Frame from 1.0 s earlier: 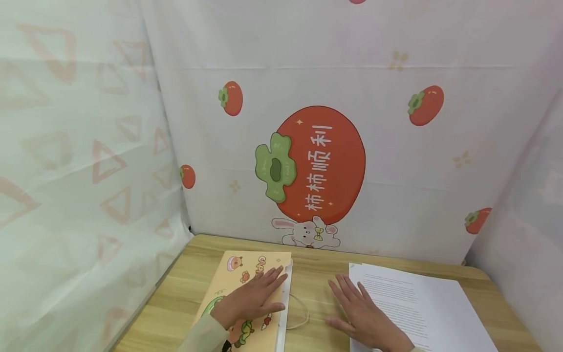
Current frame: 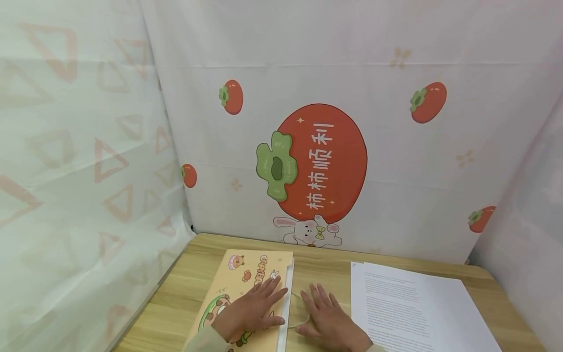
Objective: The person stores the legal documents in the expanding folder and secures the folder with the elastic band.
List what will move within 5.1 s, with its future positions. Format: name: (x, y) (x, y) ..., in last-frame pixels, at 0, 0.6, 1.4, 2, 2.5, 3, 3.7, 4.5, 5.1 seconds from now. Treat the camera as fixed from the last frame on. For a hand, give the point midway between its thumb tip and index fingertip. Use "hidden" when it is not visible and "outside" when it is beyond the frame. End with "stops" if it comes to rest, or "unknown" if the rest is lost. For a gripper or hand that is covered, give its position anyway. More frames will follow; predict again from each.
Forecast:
left hand: (286, 306) (288, 312) (288, 316) (288, 320) (287, 320) (287, 321) (283, 326) (280, 323) (277, 313)
right hand: (299, 313) (287, 313) (285, 315) stops

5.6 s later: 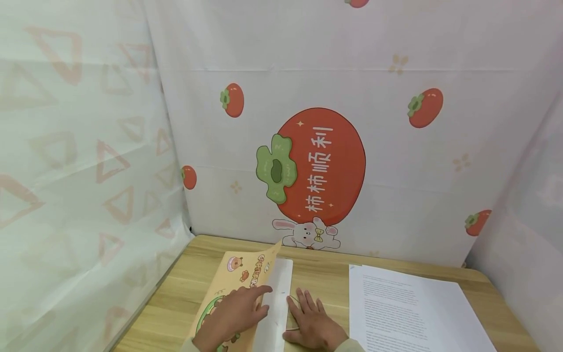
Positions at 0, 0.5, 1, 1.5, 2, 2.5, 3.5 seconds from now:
left hand: (270, 303) (262, 295) (252, 283) (242, 277) (233, 275) stops

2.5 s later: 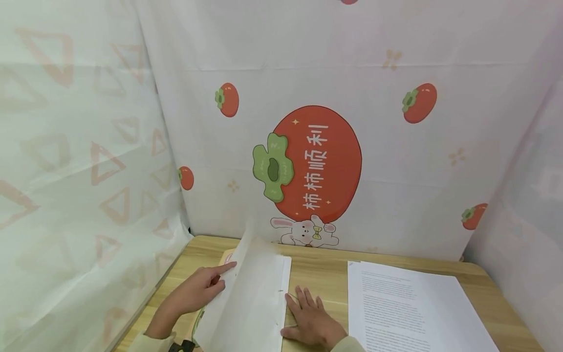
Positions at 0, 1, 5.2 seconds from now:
right hand: (283, 316) (371, 313) (432, 324)

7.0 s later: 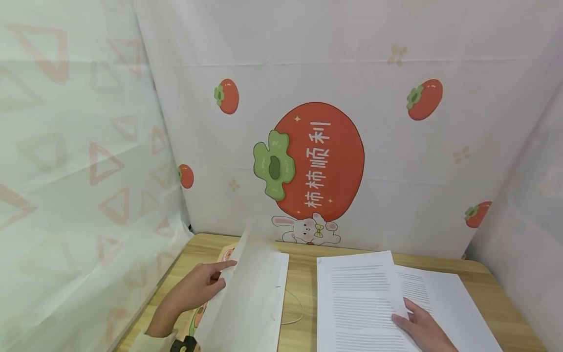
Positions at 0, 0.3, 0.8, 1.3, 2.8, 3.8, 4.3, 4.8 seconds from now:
printed white document: (362, 304) (351, 304) (332, 302) (319, 302) (308, 303) (298, 295) (293, 295) (288, 299)
right hand: (396, 309) (384, 308) (363, 305) (349, 301) (336, 296) (326, 286) (324, 285) (315, 288)

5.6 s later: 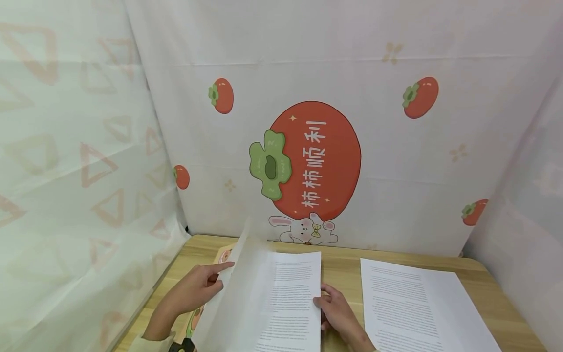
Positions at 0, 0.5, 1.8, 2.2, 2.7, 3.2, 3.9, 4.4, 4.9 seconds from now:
printed white document: (283, 302) (276, 303) (262, 301) (258, 301) (253, 301) (249, 302) (247, 302) stops
right hand: (315, 295) (307, 296) (291, 297) (285, 298) (280, 299) (275, 302) (272, 304) (267, 302) (267, 302)

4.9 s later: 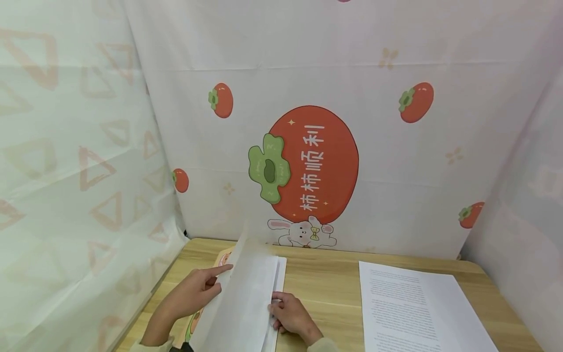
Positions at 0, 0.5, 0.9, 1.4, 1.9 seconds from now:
right hand: (266, 305) (273, 307) (285, 305) (317, 300) (357, 306)

